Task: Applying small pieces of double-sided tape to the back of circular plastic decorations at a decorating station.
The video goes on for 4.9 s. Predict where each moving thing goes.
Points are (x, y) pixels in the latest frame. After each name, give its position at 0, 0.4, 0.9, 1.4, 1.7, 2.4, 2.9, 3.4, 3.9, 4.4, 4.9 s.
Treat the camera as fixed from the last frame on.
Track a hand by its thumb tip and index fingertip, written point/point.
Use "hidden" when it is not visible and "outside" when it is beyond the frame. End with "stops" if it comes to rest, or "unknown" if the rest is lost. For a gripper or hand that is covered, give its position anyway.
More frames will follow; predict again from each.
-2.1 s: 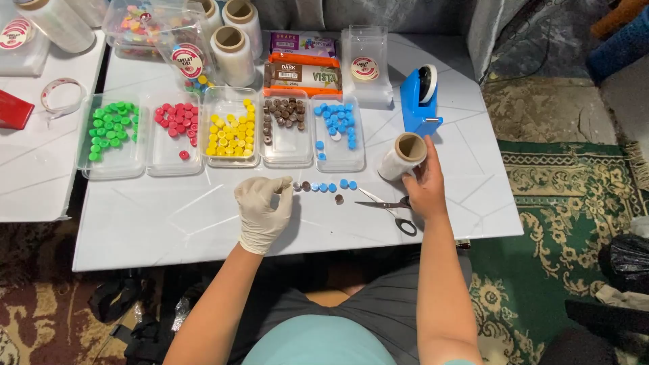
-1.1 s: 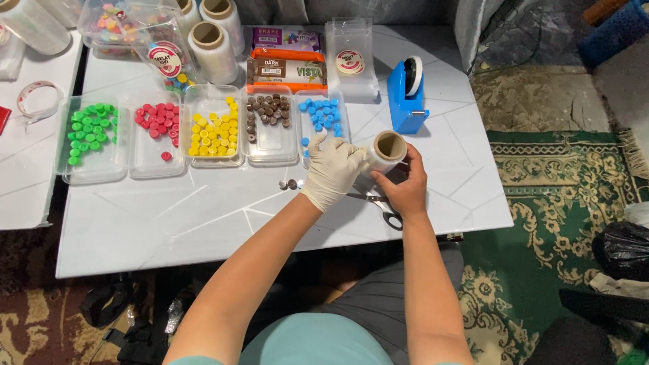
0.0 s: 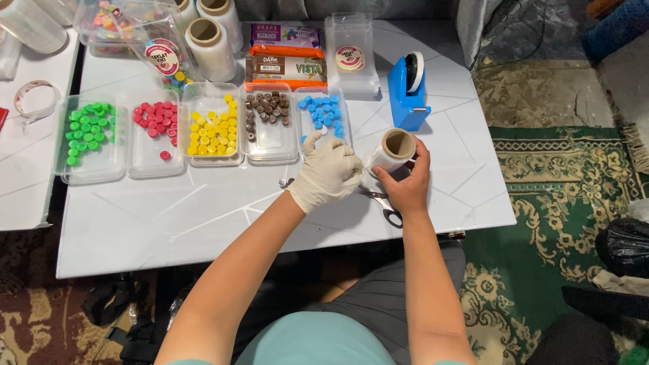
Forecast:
black-handled scissors: (381, 199) (381, 199) (381, 199) (381, 199) (381, 199) (396, 208) (406, 214) (416, 219) (410, 182) (392, 173) hidden
right hand: (373, 168)/(412, 138) (387, 178)/(428, 145) (379, 191)/(379, 181) (366, 188)/(365, 184) (366, 192)/(364, 190) (416, 225)/(411, 201) (423, 225)/(420, 207) (438, 230)/(430, 209) (455, 178)/(436, 168) (422, 161)/(416, 164) (395, 168)/(402, 181)

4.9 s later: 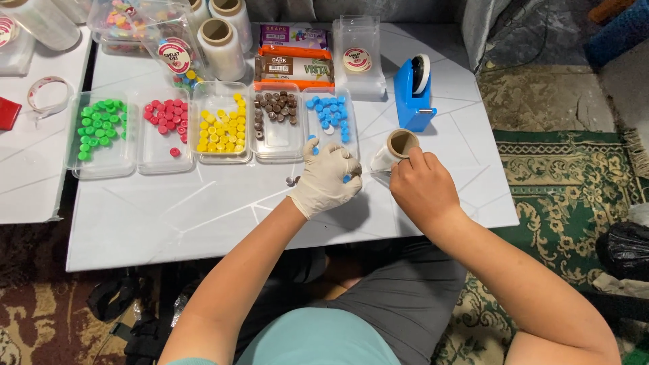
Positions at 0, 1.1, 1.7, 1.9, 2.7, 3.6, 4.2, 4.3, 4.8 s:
black-handled scissors: hidden (363, 236) (350, 232) (348, 231) (342, 220) (381, 212) (391, 200) stops
small piece of clear film: (363, 174) (312, 219) (312, 220) (311, 219) (293, 201) (293, 204) (299, 202) stops
left hand: (356, 177)/(356, 176) (309, 222)/(311, 218) (308, 221)/(312, 216) (307, 221)/(310, 217) (289, 205)/(286, 200) (292, 207)/(291, 204) (295, 207)/(300, 205) (297, 208)/(302, 206) (300, 201)/(301, 197)
right hand: (401, 167)/(408, 180) (369, 254)/(355, 233) (360, 254)/(349, 235) (359, 251)/(348, 232) (358, 235)/(349, 220) (406, 220)/(396, 197) (324, 203)/(314, 200) (310, 202)/(303, 203) (328, 194)/(322, 196)

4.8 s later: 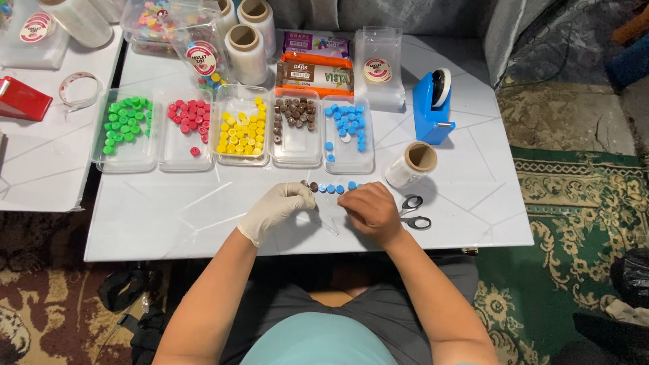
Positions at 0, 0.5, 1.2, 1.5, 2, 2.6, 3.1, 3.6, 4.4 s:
small round brown decoration: hidden hidden hidden hidden (309, 119) (308, 120) (306, 196) (309, 206) (314, 203)
left hand: (315, 207)/(316, 203) (298, 117)/(306, 101) (309, 114)/(309, 114) (308, 111)/(313, 101) (308, 121)/(313, 116) (314, 121)/(319, 111) (307, 195)/(305, 179) (315, 211)/(308, 195) (317, 205)/(313, 194)
right hand: (344, 202)/(338, 204) (362, 192)/(357, 191) (362, 187)/(359, 189) (362, 188)/(358, 189) (363, 188)/(360, 189) (362, 187)/(360, 189) (360, 188)/(357, 187) (325, 211)/(324, 208) (317, 209)/(318, 204)

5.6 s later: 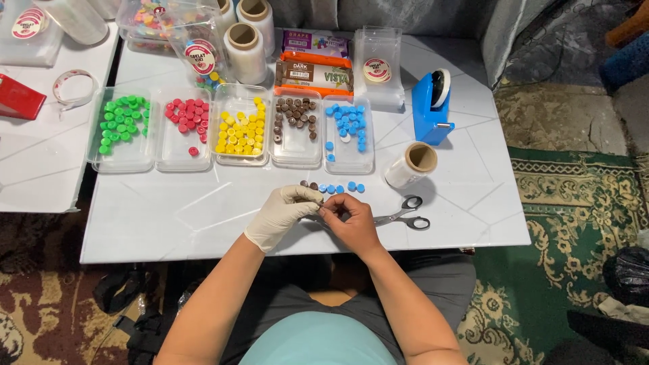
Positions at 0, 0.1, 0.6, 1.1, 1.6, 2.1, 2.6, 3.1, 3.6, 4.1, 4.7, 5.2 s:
left hand: (324, 209)/(321, 198) (322, 208)/(319, 199) (320, 203)/(320, 197) (318, 197)/(319, 193) (316, 199)/(316, 194) (316, 199)/(317, 191) (315, 195)/(314, 190) (318, 197)/(317, 192) (329, 215)/(323, 202) (323, 210)/(321, 208) (326, 217)/(318, 202) (318, 204)/(309, 196)
right hand: (322, 212)/(325, 207) (321, 210)/(325, 202) (323, 207)/(323, 204) (322, 202)/(320, 202) (321, 198)/(319, 198) (325, 200)/(328, 192) (313, 208)/(316, 204) (321, 205)/(320, 204) (331, 204)/(330, 204) (331, 214)/(328, 218) (327, 219)/(323, 210) (330, 213)/(326, 206)

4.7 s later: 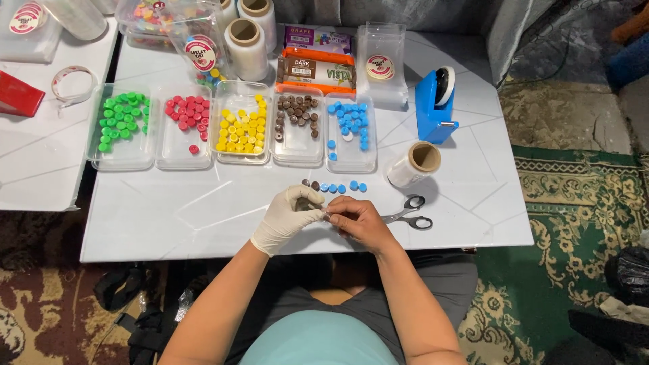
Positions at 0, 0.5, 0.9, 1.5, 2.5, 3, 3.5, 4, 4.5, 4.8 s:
left hand: (327, 216)/(319, 201) (319, 203)/(310, 195) (334, 213)/(329, 201) (332, 211)/(323, 199) (328, 207)/(329, 198) (326, 209)/(324, 197) (324, 211)/(326, 199) (324, 214)/(325, 205) (321, 206)/(324, 196) (321, 206)/(322, 187)
right hand: (329, 218)/(324, 209) (331, 212)/(328, 205) (331, 210)/(332, 202) (332, 207)/(330, 196) (325, 208)/(324, 205) (326, 206)/(322, 207) (324, 211)/(335, 195) (322, 213)/(321, 199) (323, 206)/(323, 193) (330, 202)/(326, 196)

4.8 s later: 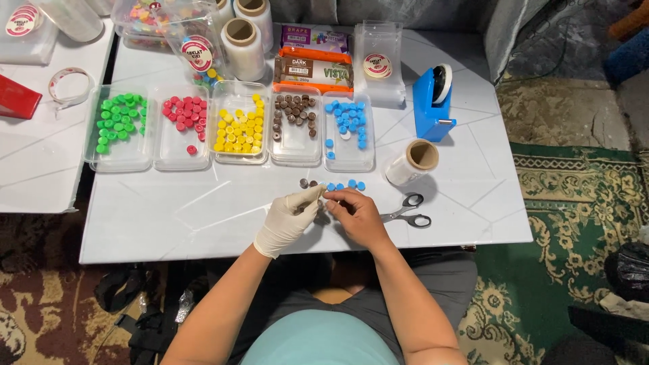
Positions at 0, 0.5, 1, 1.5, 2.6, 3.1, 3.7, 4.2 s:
right hand: (329, 201)/(324, 195) (324, 202)/(323, 204) (319, 203)/(315, 202) (322, 204)/(317, 198) (322, 208)/(318, 204) (322, 210)/(318, 208) (325, 209)/(325, 210) (461, 114)/(458, 113)

